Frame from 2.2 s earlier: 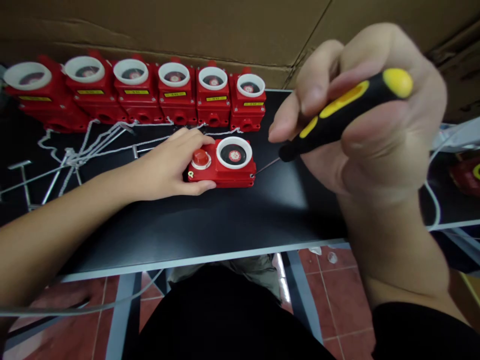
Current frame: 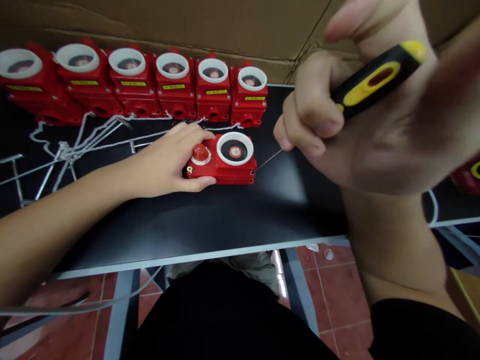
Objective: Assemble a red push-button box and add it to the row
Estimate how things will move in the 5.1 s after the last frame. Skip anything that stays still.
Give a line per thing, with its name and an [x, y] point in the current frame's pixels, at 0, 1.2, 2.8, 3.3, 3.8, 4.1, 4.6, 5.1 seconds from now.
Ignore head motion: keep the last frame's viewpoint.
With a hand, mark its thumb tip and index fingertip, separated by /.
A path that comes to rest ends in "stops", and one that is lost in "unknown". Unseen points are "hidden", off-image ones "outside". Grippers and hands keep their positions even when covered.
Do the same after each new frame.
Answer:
red push-button box: [223, 161] [224, 162] [214, 148] [220, 150] [219, 153] [231, 159] stops
black and yellow screwdriver: [351, 97] [322, 128] [276, 179] [302, 138] [321, 110] [329, 97] [311, 107] [311, 105]
left hand: [214, 182]/[216, 148] [214, 182]/[218, 149] [207, 170]/[206, 121] [209, 174]/[213, 122] [205, 191]/[215, 125] [204, 196]/[220, 121] [125, 89]/[124, 91] [124, 107]/[131, 117]

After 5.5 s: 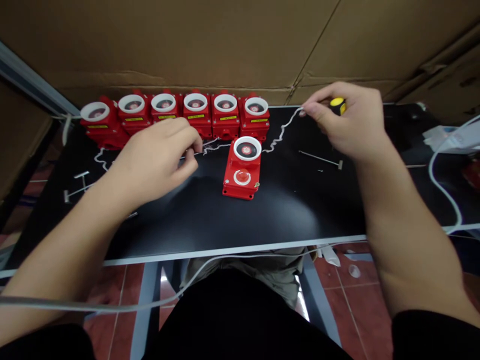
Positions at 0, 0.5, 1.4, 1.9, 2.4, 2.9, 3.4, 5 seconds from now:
red push-button box: [243, 169] [245, 166] [244, 159] stops
black and yellow screwdriver: [337, 106] [331, 118] [320, 157] [312, 157] [303, 137] [283, 198] [295, 197] [350, 106]
white string: [282, 131] [277, 143] [293, 169] [274, 162] [253, 167] [240, 169] [241, 176] [279, 132]
left hand: [190, 152]/[198, 157] [224, 184]/[244, 182] [250, 214]/[271, 159] [266, 200]/[258, 193] [261, 194]/[247, 184] [250, 179]/[241, 170] [239, 179]/[237, 172] [242, 166]/[247, 174]
right hand: [303, 110]/[298, 115] [286, 129]/[284, 128] [286, 175]/[287, 168] [295, 121]/[316, 114] [271, 139]/[286, 134] [242, 214]/[251, 205] [248, 209]/[252, 208] [332, 82]/[330, 96]

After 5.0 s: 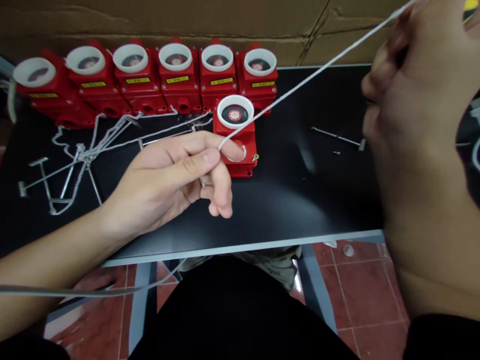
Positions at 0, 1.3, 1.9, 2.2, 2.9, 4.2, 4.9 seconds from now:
black and yellow screwdriver: hidden hidden [333, 90] [330, 99] [327, 103] stops
white string: [300, 85] [264, 125] [246, 197] [240, 198] [234, 196] [222, 197] [245, 182]
small silver screw: [337, 153] [337, 153] [337, 153] [337, 153] hidden hidden [256, 196]
left hand: [235, 149]/[244, 160] [242, 169]/[221, 208] [253, 160]/[225, 207] [245, 184]/[242, 192] [245, 173]/[254, 165] [236, 178]/[223, 182] [254, 199]/[244, 182]

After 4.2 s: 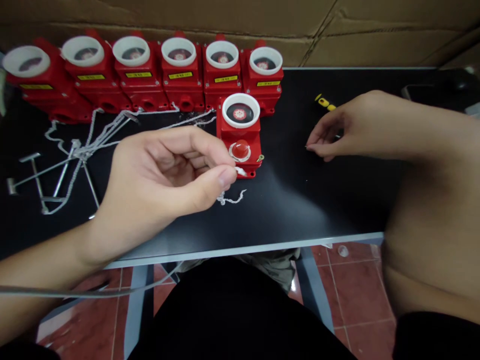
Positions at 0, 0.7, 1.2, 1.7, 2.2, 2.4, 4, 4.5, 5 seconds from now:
white string: [229, 198] [253, 183] [244, 196] [243, 196] [242, 199] [242, 200] [254, 186] [240, 203] [244, 198]
small silver screw: hidden [264, 195] [271, 179] [269, 182] [271, 181] [273, 181] hidden [262, 181] [260, 183]
left hand: [243, 179]/[230, 183] [261, 201]/[253, 184] [253, 193]/[263, 182] [257, 191]/[258, 188] [259, 195]/[258, 190] [257, 193]/[262, 188] [250, 181]/[249, 190] [235, 205]/[246, 202] [236, 204]/[237, 208]
right hand: [317, 144]/[312, 154] [263, 195]/[265, 200] [252, 188]/[254, 201] [253, 189]/[251, 198] [256, 191]/[255, 203] [259, 190]/[253, 200] [264, 184]/[251, 200] [261, 197]/[256, 198] [252, 197]/[247, 200]

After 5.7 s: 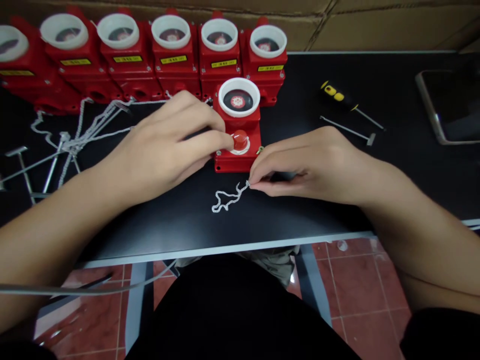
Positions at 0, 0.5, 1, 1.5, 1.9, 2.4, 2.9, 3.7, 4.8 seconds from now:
red push-button box: [238, 126] [238, 140] [210, 134] [206, 136] [213, 132] [212, 122] [215, 124] [213, 132] [213, 126]
white string: [228, 199] [243, 195] [246, 200] [244, 185] [250, 184] [252, 180] [250, 181] [250, 182] [247, 179]
small silver screw: [248, 184] [277, 182] [268, 196] [261, 150] [270, 154] [266, 153] [261, 150] [258, 154] [258, 147]
left hand: [219, 147]/[225, 149] [237, 179]/[218, 176] [219, 168]/[192, 115] [202, 160]/[197, 116] [203, 176]/[199, 112] [203, 177]/[196, 106] [206, 176]/[196, 108] [209, 174]/[194, 117] [210, 166]/[195, 109]
right hand: [256, 183]/[257, 197] [282, 184]/[286, 192] [270, 199]/[273, 205] [262, 161]/[264, 157] [272, 166]/[271, 159] [266, 168]/[260, 154] [260, 162]/[255, 154] [257, 165]/[261, 146] [255, 156]/[256, 148]

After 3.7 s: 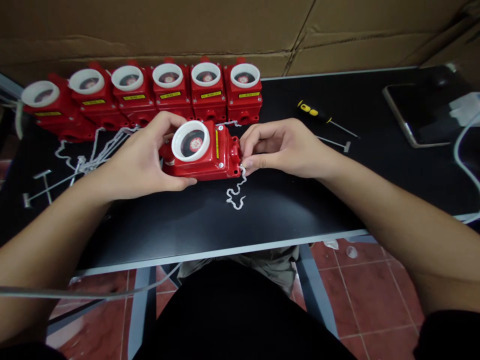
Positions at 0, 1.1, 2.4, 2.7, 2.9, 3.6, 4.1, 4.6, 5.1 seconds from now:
red push-button box: [204, 151] [205, 145] [195, 150] [197, 144] stops
black and yellow screwdriver: [323, 116] [323, 116] [323, 116] [323, 116] [323, 116] [323, 116] [323, 116] [311, 111] [344, 69]
white string: [237, 191] [235, 189] [237, 187] [237, 190] [234, 199] [228, 201] [227, 198] [225, 198] [213, 193]
small silver screw: [242, 167] [242, 161] [247, 162] hidden hidden hidden [226, 176] [216, 171] [209, 160]
left hand: [203, 185]/[189, 138] [204, 179]/[191, 132] [194, 185]/[184, 128] [215, 180]/[194, 143] [234, 194]/[233, 192] [225, 191]/[241, 189] [217, 187]/[229, 191] [215, 181]/[207, 191] [215, 166]/[212, 160]
right hand: [240, 176]/[246, 160] [238, 169]/[242, 161] [239, 160]/[248, 146] [233, 178]/[245, 154] [225, 197]/[240, 168] [228, 202]/[235, 165] [264, 97]/[254, 132] [299, 126]/[309, 114] [361, 32]/[366, 54]

